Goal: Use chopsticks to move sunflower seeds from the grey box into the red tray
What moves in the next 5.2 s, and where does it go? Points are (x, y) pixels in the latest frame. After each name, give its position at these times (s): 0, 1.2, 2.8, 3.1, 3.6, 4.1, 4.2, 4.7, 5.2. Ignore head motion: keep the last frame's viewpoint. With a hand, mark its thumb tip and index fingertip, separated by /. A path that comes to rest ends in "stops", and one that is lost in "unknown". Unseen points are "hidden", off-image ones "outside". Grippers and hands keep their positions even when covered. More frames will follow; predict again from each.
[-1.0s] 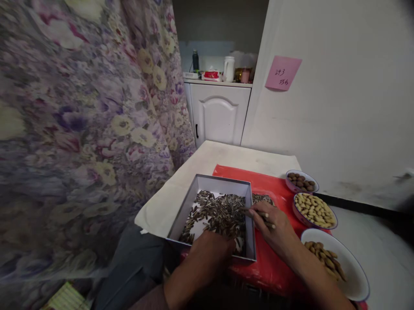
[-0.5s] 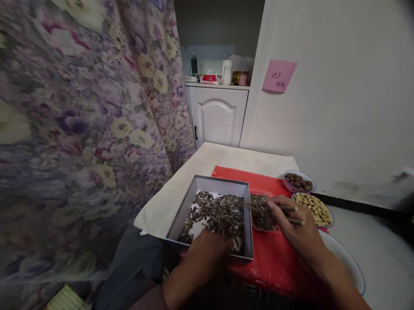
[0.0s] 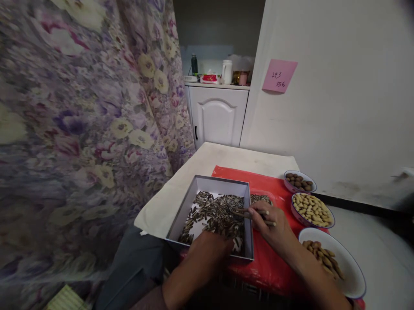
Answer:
pair of wooden chopsticks: (252, 215) (261, 212) (265, 216) (256, 218) (261, 216) (256, 217) (255, 217) (311, 208) (273, 219)
right hand: (251, 209)/(248, 216) (262, 208)/(259, 216) (264, 210)/(262, 220) (254, 211)/(253, 221) (260, 209)/(258, 219) (254, 211)/(252, 219) (253, 211)/(252, 219) (308, 201)/(303, 202) (271, 211)/(269, 221)

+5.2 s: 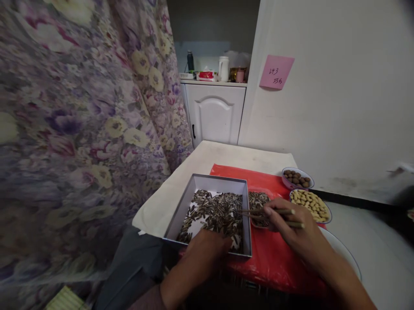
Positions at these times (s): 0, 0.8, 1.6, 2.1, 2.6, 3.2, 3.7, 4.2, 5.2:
pair of wooden chopsticks: (270, 216) (250, 218) (250, 214) (294, 207) (288, 211) (252, 216) (266, 213) (252, 214) (252, 214)
right hand: (267, 209)/(266, 218) (249, 212)/(246, 220) (250, 210)/(246, 216) (291, 204)/(286, 204) (286, 207)/(280, 208) (251, 211)/(248, 219) (263, 206)/(261, 216) (250, 209)/(247, 216) (250, 208)/(248, 216)

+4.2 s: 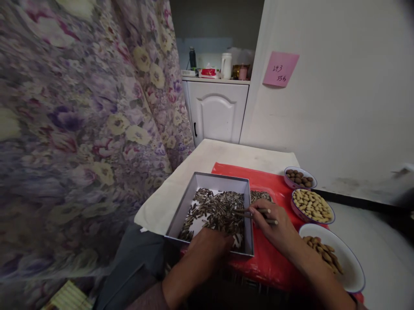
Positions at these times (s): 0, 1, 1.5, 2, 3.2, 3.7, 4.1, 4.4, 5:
pair of wooden chopsticks: (254, 214) (255, 213) (295, 204) (301, 210) (257, 215) (260, 213) (271, 210) (251, 214) (265, 210)
right hand: (252, 208)/(249, 215) (252, 207)/(250, 215) (296, 200)/(292, 202) (301, 204)/(296, 209) (254, 210)/(251, 218) (257, 207)/(255, 216) (270, 205)/(267, 213) (250, 210)/(248, 217) (264, 203)/(262, 213)

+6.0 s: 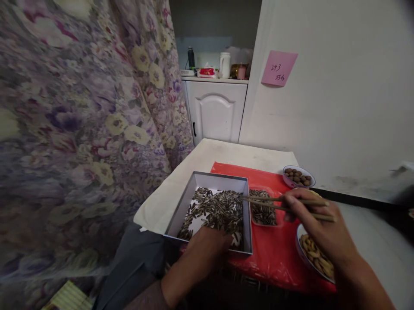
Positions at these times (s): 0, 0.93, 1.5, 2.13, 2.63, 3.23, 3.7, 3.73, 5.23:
pair of wooden chopsticks: (287, 204) (269, 217) (250, 218) (245, 212) (249, 214) (283, 214) (239, 202) (238, 202) (231, 198)
left hand: (221, 251)/(225, 252) (228, 251)/(227, 246) (215, 251)/(218, 246) (203, 195)/(202, 198) (189, 186)/(194, 192) (188, 185)/(192, 193) (190, 187)/(193, 196) stops
right hand: (287, 199)/(284, 202) (269, 213)/(264, 218) (250, 214)/(246, 219) (246, 209)/(244, 213) (259, 211)/(253, 215) (294, 218)/(293, 217) (239, 199)/(238, 204) (239, 200)/(238, 204) (233, 194)/(232, 200)

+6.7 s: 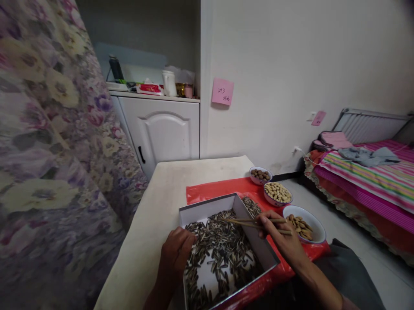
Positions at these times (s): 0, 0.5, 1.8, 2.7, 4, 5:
pair of wooden chopsticks: (257, 223) (260, 222) (299, 217) (246, 229) (262, 217) (259, 219)
right hand: (261, 217)/(258, 224) (267, 218)/(260, 222) (308, 213)/(302, 214) (249, 223)/(247, 232) (268, 211)/(261, 213) (265, 213)/(258, 216)

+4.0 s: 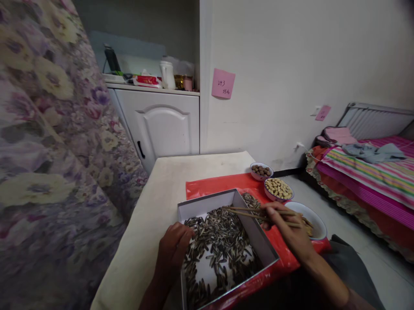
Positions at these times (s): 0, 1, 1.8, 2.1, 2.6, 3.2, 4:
pair of wooden chopsticks: (261, 214) (259, 215) (237, 215) (245, 215) (303, 218) (259, 225) (256, 225)
right hand: (268, 208)/(260, 209) (265, 209)/(258, 212) (238, 210)/(237, 216) (247, 210)/(243, 214) (309, 214)/(301, 215) (263, 219)/(258, 224) (261, 217)/(256, 223)

